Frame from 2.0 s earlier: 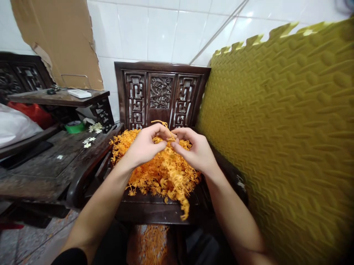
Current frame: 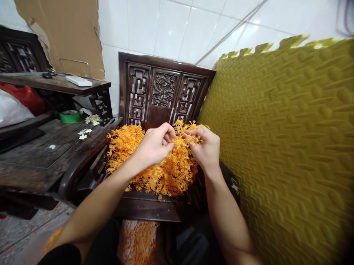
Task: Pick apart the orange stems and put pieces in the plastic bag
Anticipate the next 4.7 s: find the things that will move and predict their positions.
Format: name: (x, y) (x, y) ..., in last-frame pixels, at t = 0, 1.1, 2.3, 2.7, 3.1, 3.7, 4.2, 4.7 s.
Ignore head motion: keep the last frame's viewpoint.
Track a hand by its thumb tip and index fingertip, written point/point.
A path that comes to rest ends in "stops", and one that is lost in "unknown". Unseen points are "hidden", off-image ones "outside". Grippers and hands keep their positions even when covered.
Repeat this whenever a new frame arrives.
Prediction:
orange branched plastic stem: (184, 135) (170, 129) (173, 129) (174, 127) (174, 129) (173, 130) (182, 130) (188, 126)
left hand: (170, 144)/(173, 140) (164, 128)/(167, 109) (170, 137)/(174, 113) (174, 139)/(175, 120) (173, 140)/(175, 126) (168, 135)/(167, 133) (167, 141)/(172, 145) (173, 161)/(184, 170)
right hand: (187, 135)/(187, 138) (178, 144)/(168, 147) (174, 138)/(174, 135) (174, 139)/(176, 137) (173, 135)/(174, 134) (173, 135)/(175, 131) (175, 134)/(179, 137) (181, 129)/(188, 135)

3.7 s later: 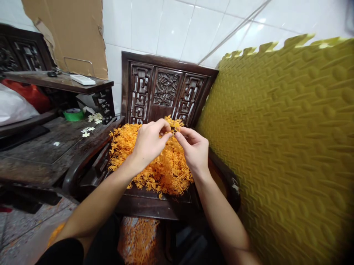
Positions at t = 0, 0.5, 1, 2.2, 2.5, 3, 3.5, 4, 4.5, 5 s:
orange branched plastic stem: (174, 129) (184, 129) (190, 125) (186, 133) (187, 138) (180, 144) (173, 147) (180, 139) (179, 137) (177, 137)
left hand: (169, 133)/(169, 132) (169, 139)/(173, 144) (174, 159)/(185, 168) (177, 141)/(172, 136) (165, 135)/(173, 137) (175, 133)/(176, 139) (174, 142)/(166, 145) (188, 142)/(177, 138) (188, 137)/(177, 135) (176, 141)/(174, 136)
right hand: (175, 134)/(177, 129) (176, 133)/(180, 136) (183, 128)/(190, 134) (191, 128)/(184, 130) (199, 120)/(193, 142) (179, 134)/(178, 145) (173, 150)/(175, 142) (182, 138)/(186, 136) (180, 139)/(186, 137) (175, 136)/(176, 138)

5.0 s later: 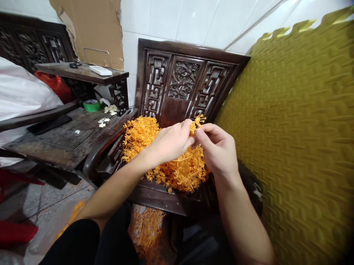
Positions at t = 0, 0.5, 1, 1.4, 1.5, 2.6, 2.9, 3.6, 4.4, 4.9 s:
orange branched plastic stem: (196, 132) (201, 132) (195, 132) (195, 131) (196, 131) (211, 141) (207, 138) (197, 133) (213, 142) (213, 138)
handful of small orange florets: hidden hidden hidden hidden hidden (187, 129) (180, 125) (183, 132) (182, 130) (174, 124)
left hand: (193, 136)/(190, 131) (205, 137)/(201, 126) (199, 136)/(192, 126) (204, 136)/(192, 132) (205, 135)/(191, 137) (193, 124)/(187, 133) (188, 124)/(195, 118) (200, 136)/(194, 131) (185, 132)/(188, 136) (186, 123)/(187, 130)
right hand: (195, 131)/(195, 133) (207, 131)/(211, 140) (199, 129)/(200, 130) (200, 129)/(201, 133) (201, 128)/(203, 132) (219, 123)/(225, 121) (212, 123)/(208, 124) (202, 125)/(198, 129) (238, 115)/(220, 116) (236, 121)/(228, 109)

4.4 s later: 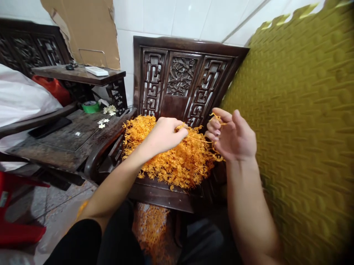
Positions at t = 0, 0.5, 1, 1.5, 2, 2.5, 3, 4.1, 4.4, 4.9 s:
orange branched plastic stem: (212, 138) (211, 134) (219, 130) (228, 133) (233, 135) (225, 130) (191, 135) (202, 124) (185, 130) (188, 124)
handful of small orange florets: (180, 127) (172, 122) (176, 128) (175, 136) (174, 135) hidden hidden hidden hidden hidden
left hand: (183, 129)/(187, 134) (184, 120)/(186, 127) (185, 128)/(189, 121) (184, 129)/(187, 124) (181, 129)/(184, 125) (204, 152)/(201, 156) (190, 128)/(184, 135) (198, 126)/(197, 128) (188, 119)/(189, 125) (191, 119)/(190, 125)
right hand: (236, 110)/(218, 111) (235, 116)/(226, 104) (260, 112)/(250, 98) (285, 121)/(261, 90) (293, 123)/(275, 91) (250, 118)/(243, 92) (189, 141)/(183, 127) (207, 117)/(206, 124) (200, 128)/(201, 131) (194, 129)/(188, 124)

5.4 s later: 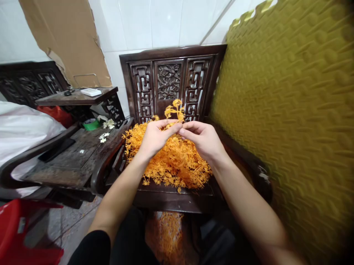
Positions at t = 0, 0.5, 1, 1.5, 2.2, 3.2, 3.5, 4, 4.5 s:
orange branched plastic stem: (176, 119) (179, 121) (185, 122) (214, 130) (181, 127) (184, 122) (187, 123) (201, 136) (183, 139)
left hand: (185, 125)/(181, 123) (191, 140)/(180, 133) (182, 132)/(179, 140) (187, 130)/(183, 147) (173, 120)/(174, 126) (185, 130)/(178, 136) (190, 133)/(183, 142) (177, 126)/(176, 129) (174, 134)/(170, 128)
right hand: (176, 133)/(179, 129) (178, 127)/(181, 129) (182, 127)/(184, 129) (200, 117)/(208, 119) (183, 129)/(183, 126) (184, 122)/(187, 129) (186, 119)/(189, 126) (200, 120)/(202, 121) (187, 130)/(184, 127)

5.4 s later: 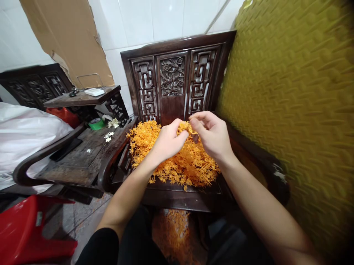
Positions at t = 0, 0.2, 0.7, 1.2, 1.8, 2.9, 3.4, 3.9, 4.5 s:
orange branched plastic stem: (189, 131) (185, 131) (190, 138) (191, 143) (199, 178) (195, 154) (210, 193) (225, 201) (198, 176)
small clump of orange florets: (181, 129) (179, 129) (177, 135) (180, 143) (181, 163) (179, 159) (164, 164) (142, 172) (164, 164)
left hand: (185, 131)/(185, 133) (184, 130)/(186, 131) (185, 121)/(189, 117) (198, 123)/(194, 140) (214, 167)/(198, 169) (180, 161)/(177, 167) (169, 226)/(158, 238) (145, 179)/(141, 189) (174, 163)/(171, 168)
right hand: (188, 120)/(191, 124) (183, 128)/(184, 126) (192, 125)/(191, 128) (187, 130)/(190, 136) (202, 141)/(199, 139) (187, 159)/(190, 162) (199, 241)/(215, 238) (209, 175)/(207, 178) (185, 162)/(174, 155)

